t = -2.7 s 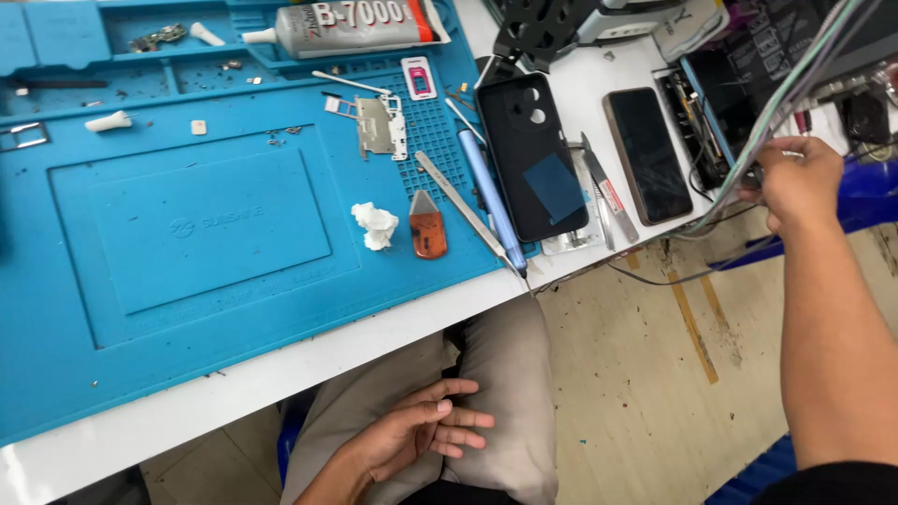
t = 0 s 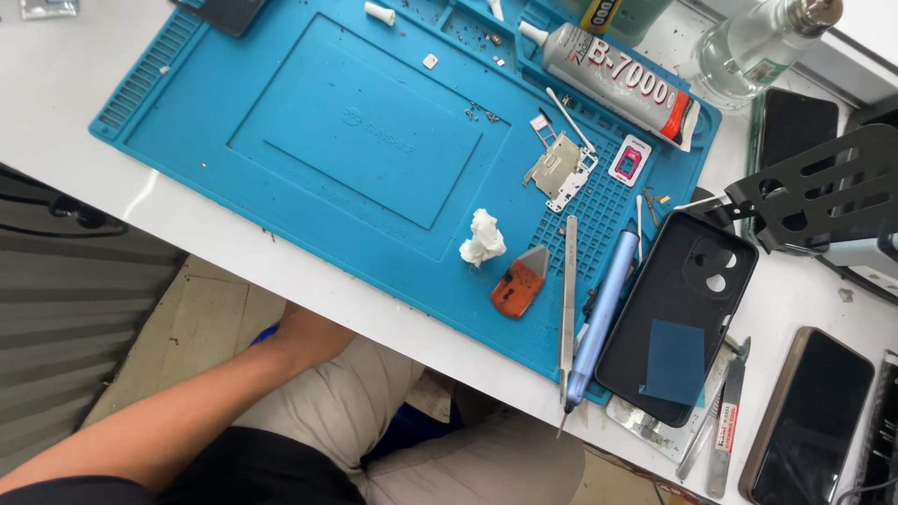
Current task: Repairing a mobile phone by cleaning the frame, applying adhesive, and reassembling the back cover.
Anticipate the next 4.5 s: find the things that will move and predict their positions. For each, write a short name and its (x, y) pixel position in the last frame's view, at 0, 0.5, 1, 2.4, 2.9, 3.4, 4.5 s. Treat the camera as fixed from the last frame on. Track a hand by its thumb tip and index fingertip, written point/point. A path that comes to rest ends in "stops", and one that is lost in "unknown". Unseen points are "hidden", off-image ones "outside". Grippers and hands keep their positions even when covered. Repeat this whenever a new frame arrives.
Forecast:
black smartphone: hidden hidden outside (351, 184) (353, 194) (353, 193) (340, 176)
crumpled white tissue: (481, 238) (481, 238) (481, 238) (481, 238) (481, 238) (481, 238) (559, 184)
left hand: (379, 329)/(377, 329) (340, 446)/(326, 417) (267, 414)/(383, 375) (335, 57)/(444, 150) (335, 52)/(445, 178) (344, 47)/(442, 173) (340, 36)/(444, 166)

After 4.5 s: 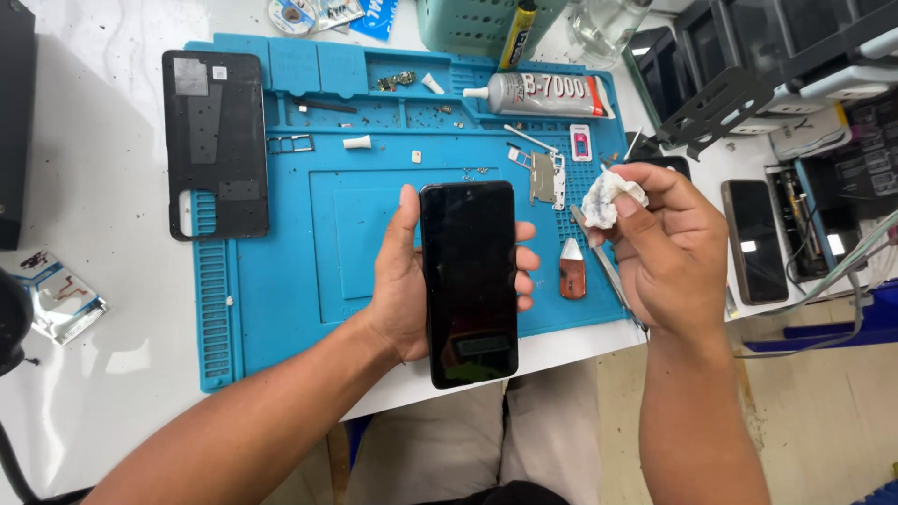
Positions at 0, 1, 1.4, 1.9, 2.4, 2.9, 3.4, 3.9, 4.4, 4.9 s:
black smartphone: (470, 283) (464, 277) (464, 275) (463, 279) (474, 276) (465, 276) (456, 269) (463, 270) (447, 252) (448, 251)
crumpled white tissue: (609, 199) outside outside (470, 226) (447, 273) (437, 273) (435, 238) (448, 298) (445, 353) (441, 344)
left hand: (405, 187)/(534, 232) (408, 186)/(516, 224) (412, 185)/(520, 220) (429, 186)/(509, 236) (439, 193)/(521, 227) (430, 190)/(518, 221) (421, 184)/(482, 222) (414, 191)/(513, 225) (392, 168)/(494, 195) (389, 171)/(498, 196)
right hand: (619, 197)/(614, 175) outside outside (471, 227)/(457, 208) (467, 275)/(450, 258) (453, 272)/(437, 262) (440, 236)/(430, 223) (442, 298)/(442, 285) (451, 348)/(440, 340) (442, 341)/(434, 331)

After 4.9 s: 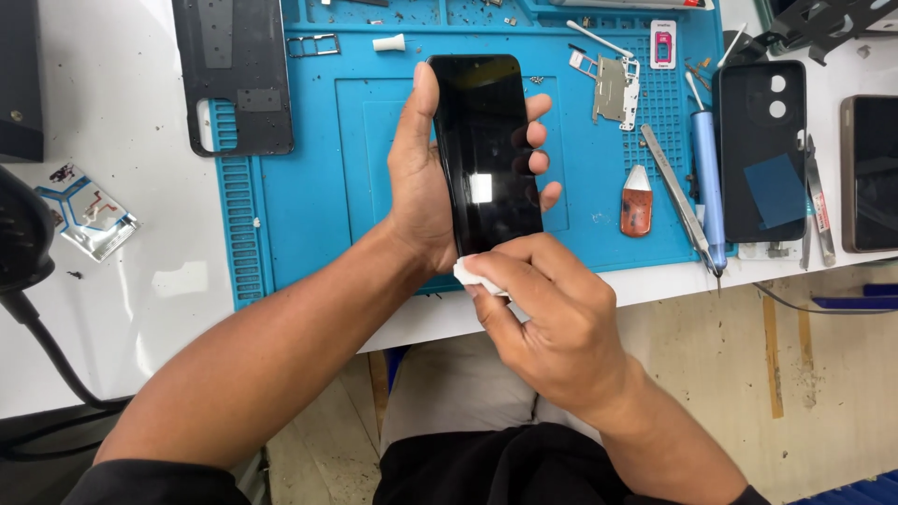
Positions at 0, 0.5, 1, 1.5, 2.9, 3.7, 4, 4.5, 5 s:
black smartphone: (488, 171) (488, 171) (484, 170) (489, 163) (497, 161) (527, 185) (519, 179) (539, 224) (542, 229)
crumpled white tissue: (476, 275) (486, 262) (499, 229) (573, 236) (503, 272) (581, 201) (570, 274) (614, 189) (564, 247)
left hand: (421, 68)/(552, 103) (423, 72)/(550, 102) (415, 74)/(542, 102) (413, 69)/(550, 93) (424, 67)/(556, 95) (521, 118)/(583, 144) (487, 92)/(581, 122) (556, 203)/(585, 197) (520, 128)/(591, 191)
right hand: (478, 272)/(469, 261) (485, 257)/(478, 246) (497, 225)/(489, 213) (565, 228)/(559, 219) (512, 273)/(504, 260) (569, 199)/(581, 186) (561, 273)/(571, 259) (609, 186)/(618, 174) (579, 244)/(569, 235)

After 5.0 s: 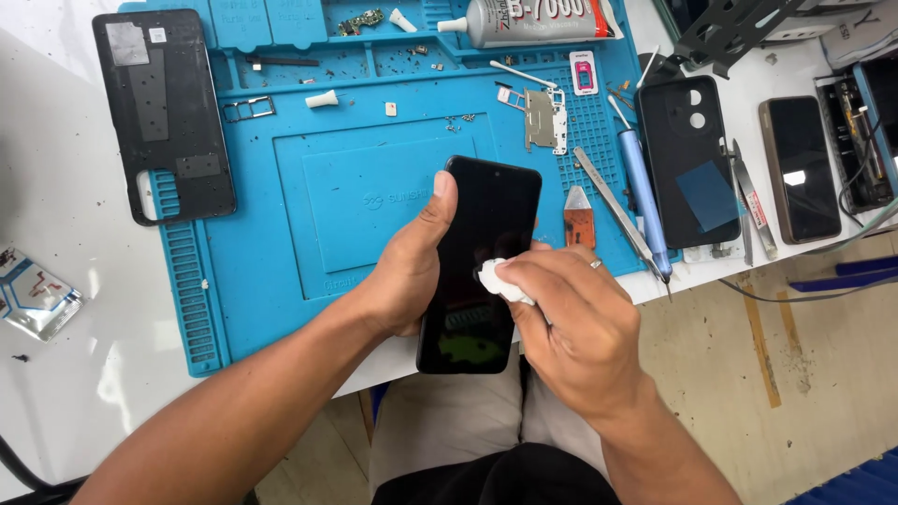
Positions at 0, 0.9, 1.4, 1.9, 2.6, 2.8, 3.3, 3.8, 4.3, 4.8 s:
black smartphone: (478, 265) (479, 302) (476, 277) (474, 278) (472, 273) (470, 272) (465, 261) (473, 250) (473, 275) (474, 273)
crumpled white tissue: (501, 281) (510, 211) (449, 295) (486, 206) (461, 245) (463, 212) (450, 210) (421, 346) (486, 204) (539, 201)
left hand: (441, 176)/(523, 223) (525, 290)/(536, 313) (433, 176)/(484, 263) (458, 182)/(537, 248) (465, 201)/(492, 250) (467, 204)/(507, 248) (459, 193)/(500, 237) (439, 176)/(529, 205) (468, 196)/(527, 243) (443, 190)/(530, 225)
right hand: (516, 275)/(502, 269) (511, 206)/(510, 198) (470, 277)/(450, 277) (510, 182)/(489, 194) (462, 237)/(459, 230) (455, 209)/(464, 200) (438, 205)/(450, 197) (430, 339)/(423, 339) (477, 198)/(487, 192) (528, 196)/(536, 188)

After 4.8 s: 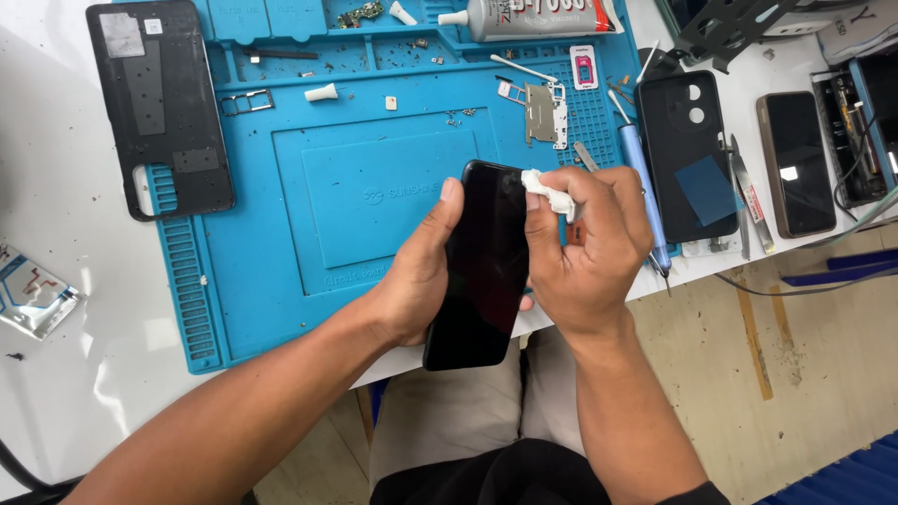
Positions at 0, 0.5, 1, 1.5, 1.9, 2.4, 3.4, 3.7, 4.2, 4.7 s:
black smartphone: (481, 267) (484, 262) (483, 260) (464, 234) (469, 239) (461, 233) (476, 254) (477, 252) (466, 238) (477, 252)
crumpled white tissue: (547, 194) (503, 202) (518, 204) (434, 336) (493, 285) (425, 273) (504, 169) (531, 164) (477, 305) (515, 178)
left hand: (451, 182)/(536, 219) (445, 178)/(530, 200) (446, 173)/(532, 210) (408, 152)/(517, 183) (413, 153)/(523, 187) (410, 152)/(511, 187) (440, 172)/(522, 213) (437, 167)/(529, 188) (411, 155)/(522, 179) (435, 165)/(533, 190)
right hand: (537, 189)/(544, 181) (488, 206)/(498, 193) (538, 190)/(513, 194) (476, 313)/(435, 323) (503, 278)/(495, 262) (452, 263)/(429, 259) (527, 172)/(507, 155) (552, 162)/(528, 152) (500, 294)/(476, 297) (555, 173)/(514, 165)

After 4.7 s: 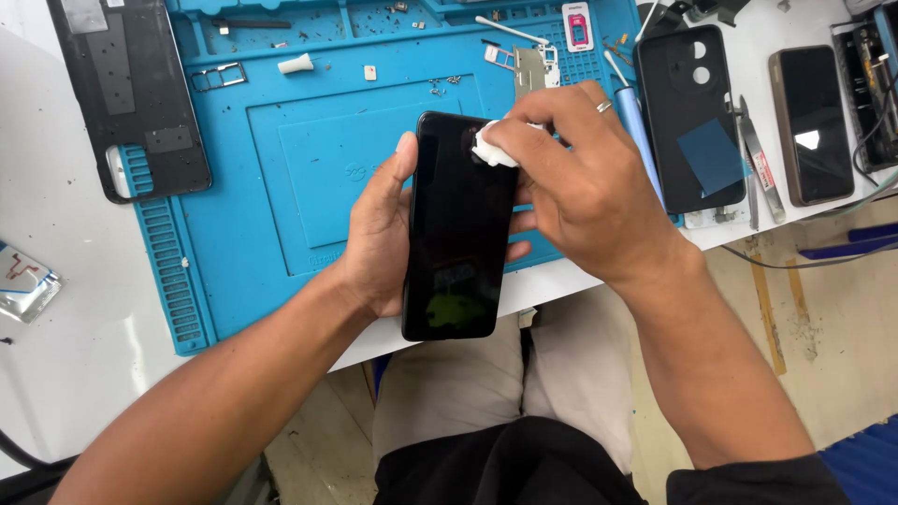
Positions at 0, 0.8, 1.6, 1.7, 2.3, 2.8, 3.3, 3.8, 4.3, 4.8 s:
black smartphone: (460, 227) (454, 213) (448, 208) (450, 213) (435, 193) (426, 188) (430, 197) (434, 201) (421, 188) (421, 183)
crumpled white tissue: (494, 146) (508, 157) (472, 210) (460, 135) (410, 362) (536, 210) (510, 208) stops
left hand: (409, 135)/(519, 160) (396, 127)/(513, 141) (389, 124)/(501, 156) (391, 126)/(503, 162) (366, 106)/(488, 131) (353, 98)/(464, 121) (368, 112)/(476, 135) (377, 120)/(480, 144) (349, 102)/(454, 126) (337, 105)/(442, 114)
right hand: (541, 141)/(493, 132) (553, 144)/(508, 135) (516, 200)/(472, 188) (512, 124)/(462, 111) (438, 357)/(417, 348) (552, 217)/(538, 188) (450, 297)/(444, 266) (453, 286)/(450, 274) (456, 289)/(452, 271) (448, 296)/(458, 262)

